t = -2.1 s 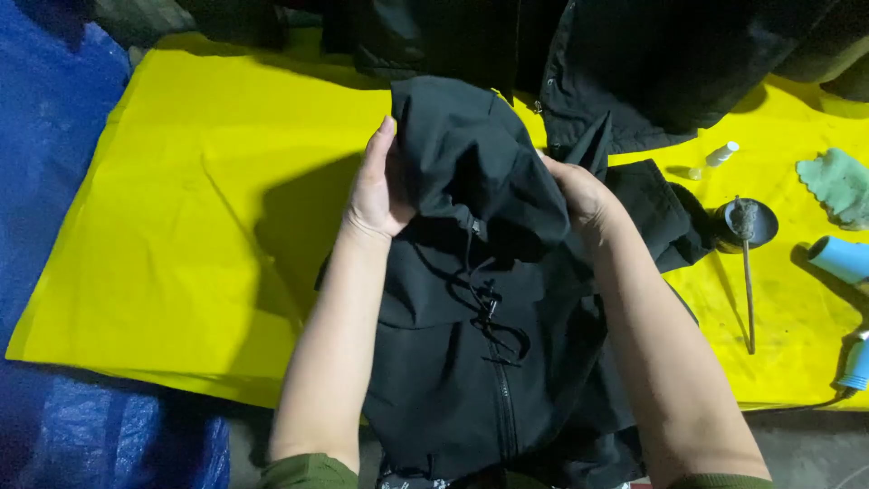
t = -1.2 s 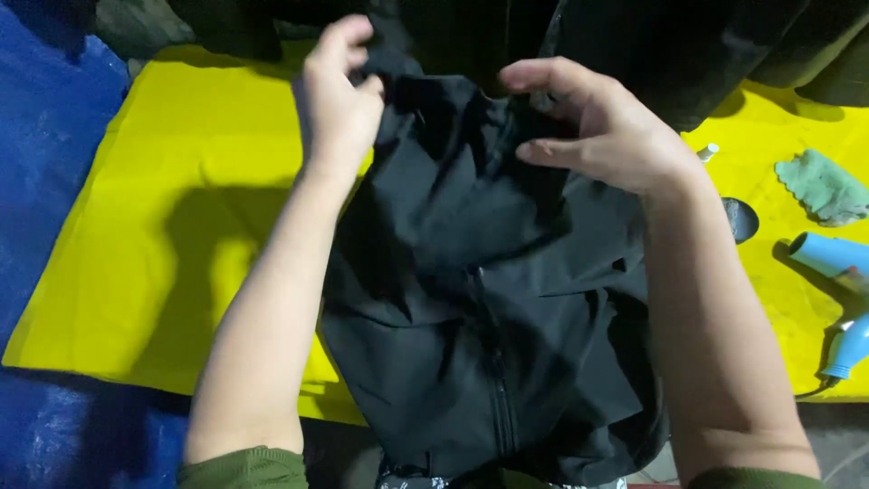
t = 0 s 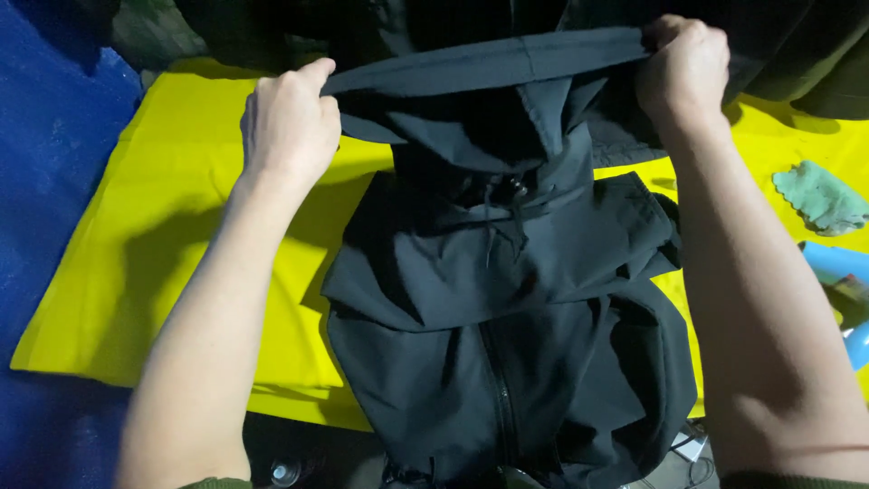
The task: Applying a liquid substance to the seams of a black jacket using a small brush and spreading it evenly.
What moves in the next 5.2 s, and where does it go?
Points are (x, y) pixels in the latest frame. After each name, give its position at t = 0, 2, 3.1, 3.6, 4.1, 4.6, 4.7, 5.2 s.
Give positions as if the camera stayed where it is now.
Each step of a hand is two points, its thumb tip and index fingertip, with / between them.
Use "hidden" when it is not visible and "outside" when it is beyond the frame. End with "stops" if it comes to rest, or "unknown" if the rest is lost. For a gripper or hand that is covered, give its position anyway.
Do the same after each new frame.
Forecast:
black hooded zip jacket: (496, 285) (496, 280) (490, 273) (493, 278) (487, 272) (480, 272) stops
right hand: (654, 46)/(648, 29) (492, 114)/(488, 103) (557, 131)/(542, 111) (538, 137)/(539, 125) (520, 89)/(534, 101) (487, 141)/(489, 126) (477, 163)/(480, 151) (490, 132)/(497, 116)

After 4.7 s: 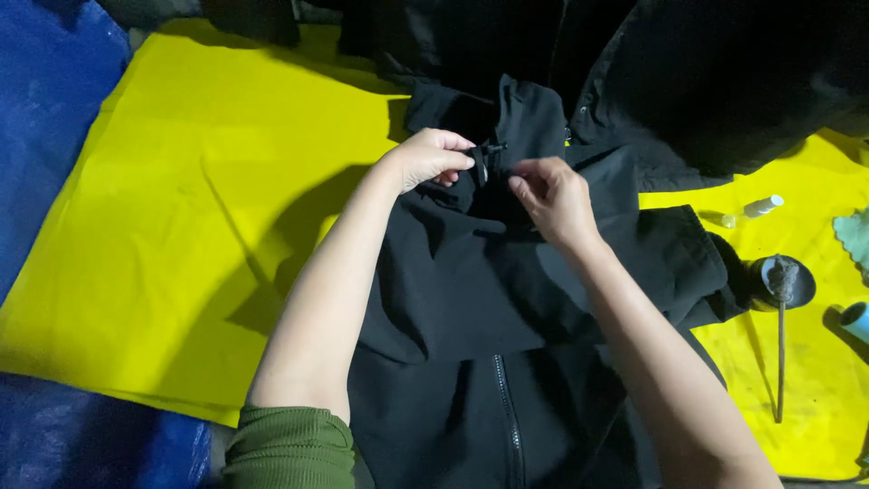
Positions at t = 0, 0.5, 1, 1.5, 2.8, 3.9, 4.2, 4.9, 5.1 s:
black hooded zip jacket: (496, 306) (494, 309) (499, 308) (502, 314) (505, 314) (508, 323) (496, 318) (501, 319) (506, 324)
left hand: (473, 164)/(471, 148) (500, 164)/(504, 153) (499, 164)/(506, 152) (511, 141)/(500, 146) (488, 143)/(500, 125) (507, 287)/(514, 249) (432, 282)/(425, 271) (418, 296)/(422, 271) (512, 354)/(518, 281)
right hand: (509, 181)/(513, 167) (532, 154)/(541, 135) (510, 182)/(514, 161) (490, 255)/(485, 239) (504, 267)/(514, 238) (547, 297)/(540, 249) (564, 259)/(570, 245) (611, 262)/(627, 238) (502, 369)/(508, 370)

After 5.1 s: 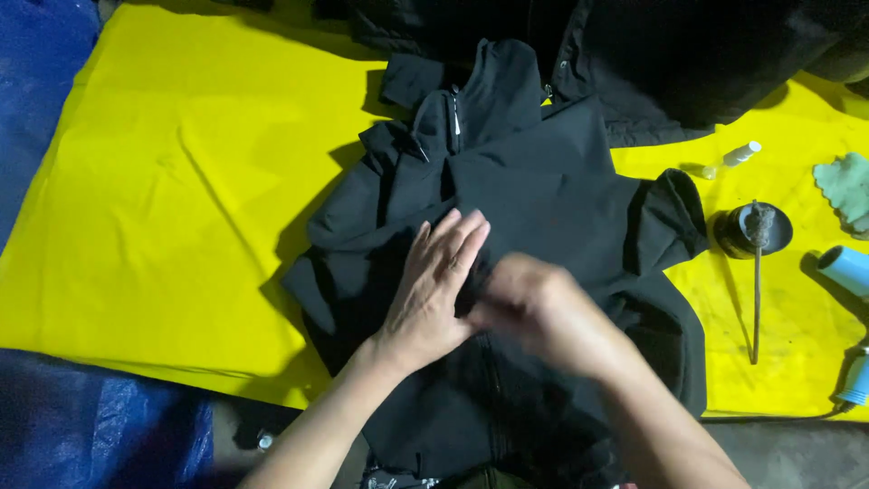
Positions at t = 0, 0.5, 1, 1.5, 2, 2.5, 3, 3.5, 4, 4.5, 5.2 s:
black hooded zip jacket: (482, 272) (466, 278) (475, 274) (471, 268) (468, 260) (462, 244) (464, 263) (470, 264) (471, 264) (470, 259) (475, 266)
left hand: (489, 302)/(489, 224) (106, 352)/(44, 328) (93, 291)/(98, 279) (352, 174)/(317, 140) (400, 119)/(390, 145) (367, 64)/(352, 22) (430, 191)/(435, 152) (441, 185)/(444, 153) (457, 155)/(453, 163) (420, 183)/(434, 179) (393, 256)/(367, 220)
right hand: (480, 317)/(486, 317) (518, 227)/(534, 180) (770, 140)/(772, 139) (671, 106)/(684, 94) (494, 119)/(540, 84) (547, 83)/(547, 77) (500, 191)/(504, 148) (510, 186)/(520, 154) (512, 186)/(521, 156) (516, 194)/(522, 159) (597, 224)/(615, 198)

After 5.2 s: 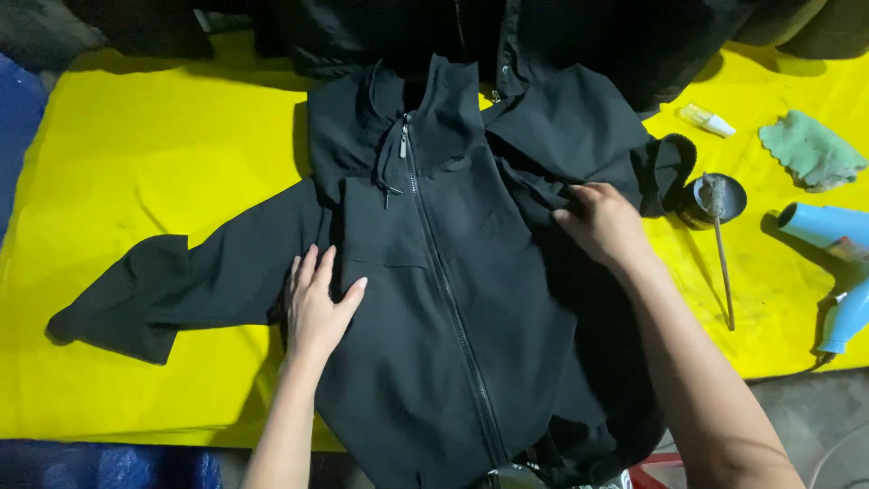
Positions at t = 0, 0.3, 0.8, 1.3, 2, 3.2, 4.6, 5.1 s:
black hooded zip jacket: (445, 278) (447, 280) (433, 274) (435, 266) (428, 268) (436, 263) stops
small clear spray bottle with white top: (707, 121) (707, 121) (707, 121) (707, 121) (707, 121) (693, 126) (570, 160) (400, 165)
left hand: (364, 282)/(334, 250) (364, 270)/(335, 245) (323, 235)/(287, 206) (315, 189)/(296, 176) (420, 176)/(417, 140) (460, 253)/(456, 194) (420, 359)/(411, 336) (420, 362)/(410, 338)
right hand: (559, 217)/(573, 190) (544, 225)/(549, 190) (590, 170)/(598, 160) (630, 106)/(628, 99) (478, 200)/(485, 170) (699, 123)/(696, 103) (598, 150)/(570, 158) (376, 180)/(378, 176)

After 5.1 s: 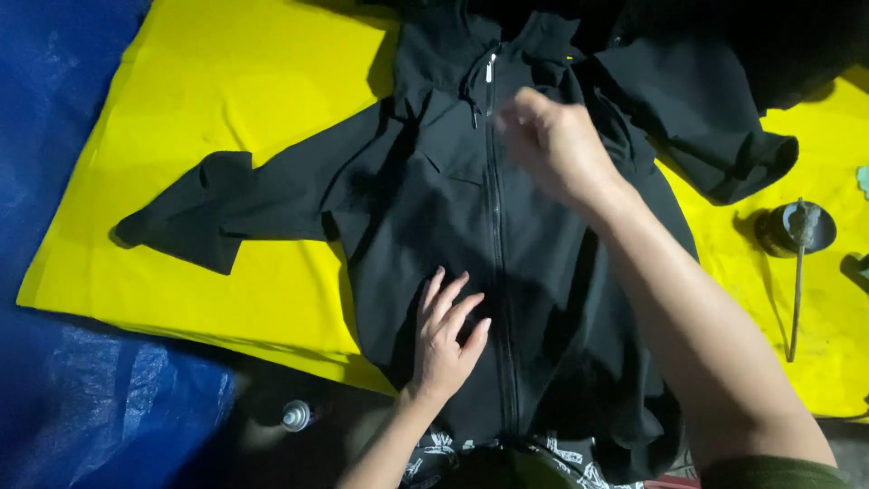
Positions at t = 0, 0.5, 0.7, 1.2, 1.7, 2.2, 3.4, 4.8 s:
small clear spray bottle with white top: (508, 125) (526, 94) (514, 167) (486, 213) (472, 117) (536, 81) (469, 46) (559, 246)
left hand: (489, 319)/(483, 294) (483, 317)/(481, 297) (481, 314)/(481, 297) (431, 278)/(431, 259) (395, 190)/(388, 169) (400, 188)/(391, 171) (396, 186)/(391, 172) (506, 217)/(501, 171)
right hand: (493, 132)/(496, 128) (517, 91)/(518, 98) (506, 171)/(512, 175) (473, 215)/(474, 209) (467, 121)/(468, 116) (524, 70)/(524, 87) (464, 38)/(481, 64) (546, 253)/(550, 220)

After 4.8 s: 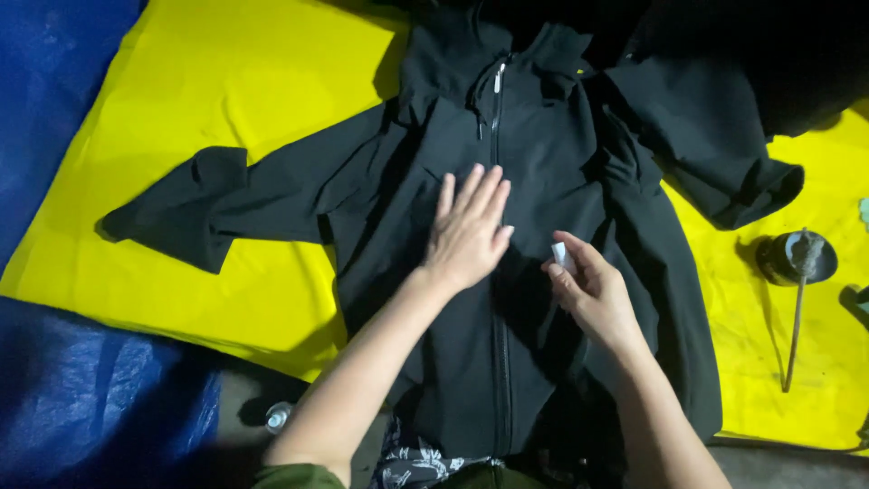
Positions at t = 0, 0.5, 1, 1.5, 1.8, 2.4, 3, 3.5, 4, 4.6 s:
small clear spray bottle with white top: (563, 261) (565, 257) (452, 182) (422, 233) (578, 218) (471, 299) (571, 256) outside outside (857, 173)
left hand: (511, 227)/(508, 181) (515, 271)/(506, 220) (476, 344)/(465, 299) (437, 351)/(449, 323) (427, 341)/(437, 312) (441, 341)/(453, 314) (459, 334)/(470, 308) (470, 324)/(481, 305) (473, 321)/(482, 305) (475, 318)/(485, 302)
right hand: (550, 268)/(556, 234) (559, 257)/(557, 231) (448, 180)/(446, 179) (414, 234)/(429, 239) (560, 220)/(559, 208) (464, 299)/(468, 302) (576, 274)/(562, 234) outside (860, 170)/outside (839, 183)/outside

